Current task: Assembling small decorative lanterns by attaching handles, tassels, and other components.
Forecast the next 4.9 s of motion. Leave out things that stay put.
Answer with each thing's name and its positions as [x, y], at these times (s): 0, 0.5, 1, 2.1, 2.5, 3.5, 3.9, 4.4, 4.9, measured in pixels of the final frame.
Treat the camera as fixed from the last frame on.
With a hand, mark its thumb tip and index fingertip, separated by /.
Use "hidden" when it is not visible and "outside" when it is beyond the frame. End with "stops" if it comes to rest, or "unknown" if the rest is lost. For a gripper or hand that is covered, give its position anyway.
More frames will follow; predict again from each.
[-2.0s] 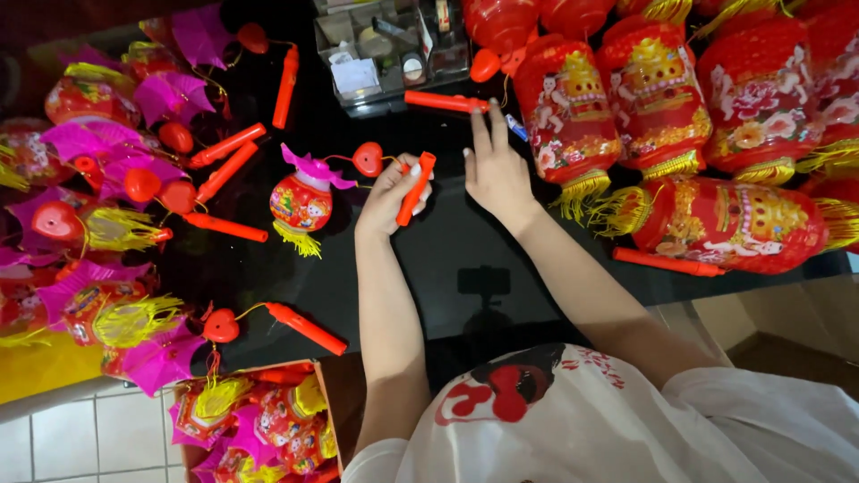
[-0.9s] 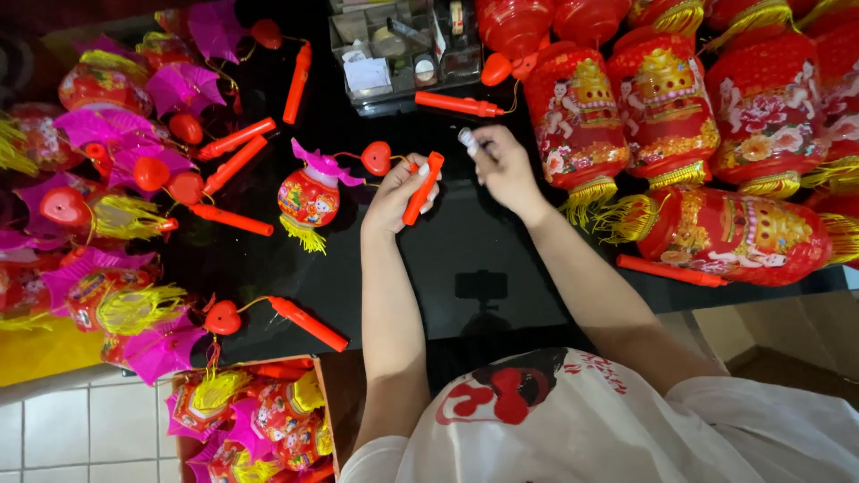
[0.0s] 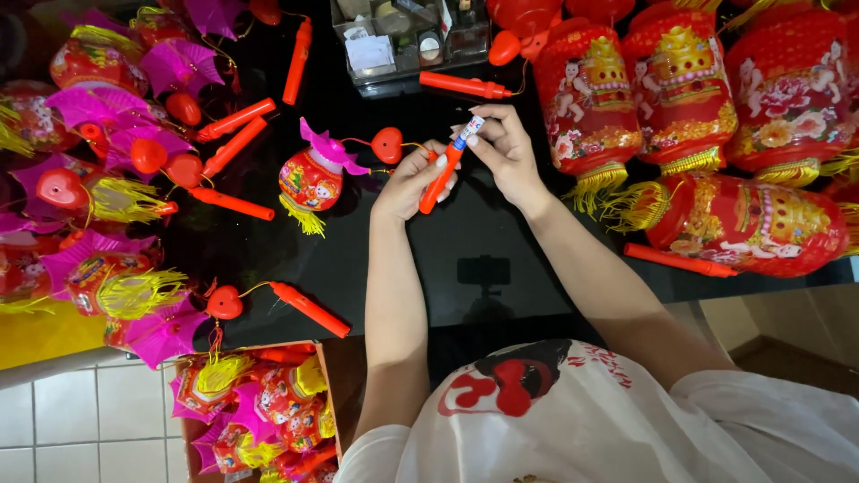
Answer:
red tube lantern handle: [440, 178] [442, 171] [481, 144] [446, 144] [448, 148] [447, 155] [444, 157] [465, 178] [459, 186]
white and blue battery: [468, 131] [481, 120] [492, 110] hidden hidden hidden hidden hidden hidden
left hand: [446, 161]/[452, 158] [446, 154]/[454, 150] [424, 132]/[424, 116] [440, 137]/[430, 114] [434, 140]/[428, 117] [434, 148]/[425, 131] [431, 152]/[422, 125] [439, 164]/[432, 133] [436, 169]/[428, 139]
right hand: [468, 139]/[473, 109] [451, 153]/[452, 122] [481, 128]/[474, 114] [454, 152]/[454, 129] [453, 157]/[447, 152] [446, 168]/[446, 157] [452, 162]/[448, 159] [458, 161]/[448, 174] [452, 159]/[445, 191]

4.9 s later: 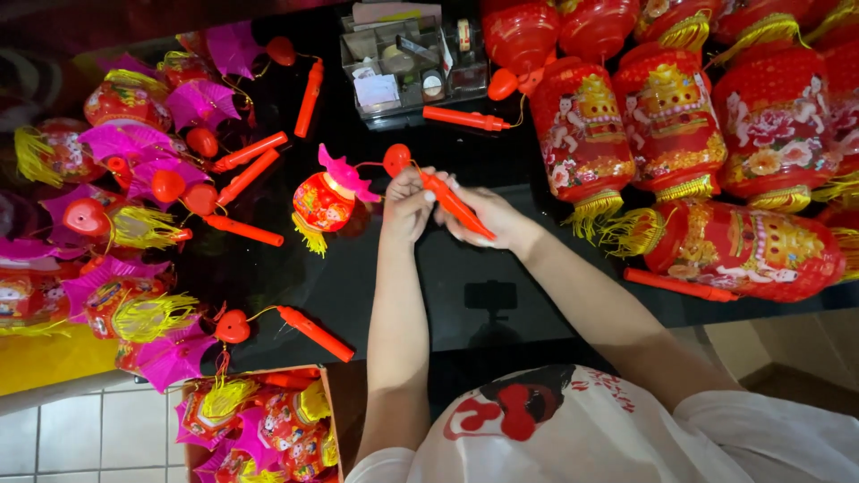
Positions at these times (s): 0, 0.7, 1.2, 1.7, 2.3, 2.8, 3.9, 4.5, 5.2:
red tube lantern handle: [460, 211] [455, 200] [455, 195] [454, 195] [473, 177] [458, 182] [451, 167] [457, 164] [464, 163]
left hand: [438, 195]/[431, 167] [438, 178]/[429, 159] [439, 180]/[428, 163] [439, 183]/[428, 167] [432, 179]/[435, 151] [434, 174]/[433, 154] stops
right hand: [454, 185]/[448, 215] [448, 188]/[442, 196] [449, 187]/[445, 197] [448, 185]/[447, 202] [470, 166]/[456, 166] [465, 165]/[458, 195] [481, 153]/[475, 155] [473, 149]/[469, 158] [479, 149]/[476, 153]

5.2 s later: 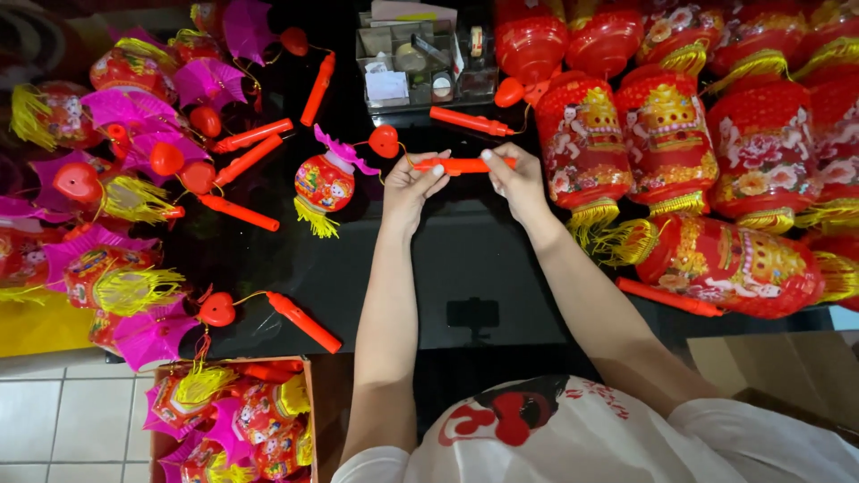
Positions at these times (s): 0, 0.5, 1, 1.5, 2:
left hand: [441, 167]/[437, 154] [442, 167]/[439, 154] [440, 164]/[438, 152] [435, 160]/[434, 150] [421, 150]/[431, 148]
right hand: [486, 153]/[483, 157] [485, 159]/[489, 174] [496, 156]/[492, 153] [481, 168]/[486, 152] [466, 185]/[469, 175]

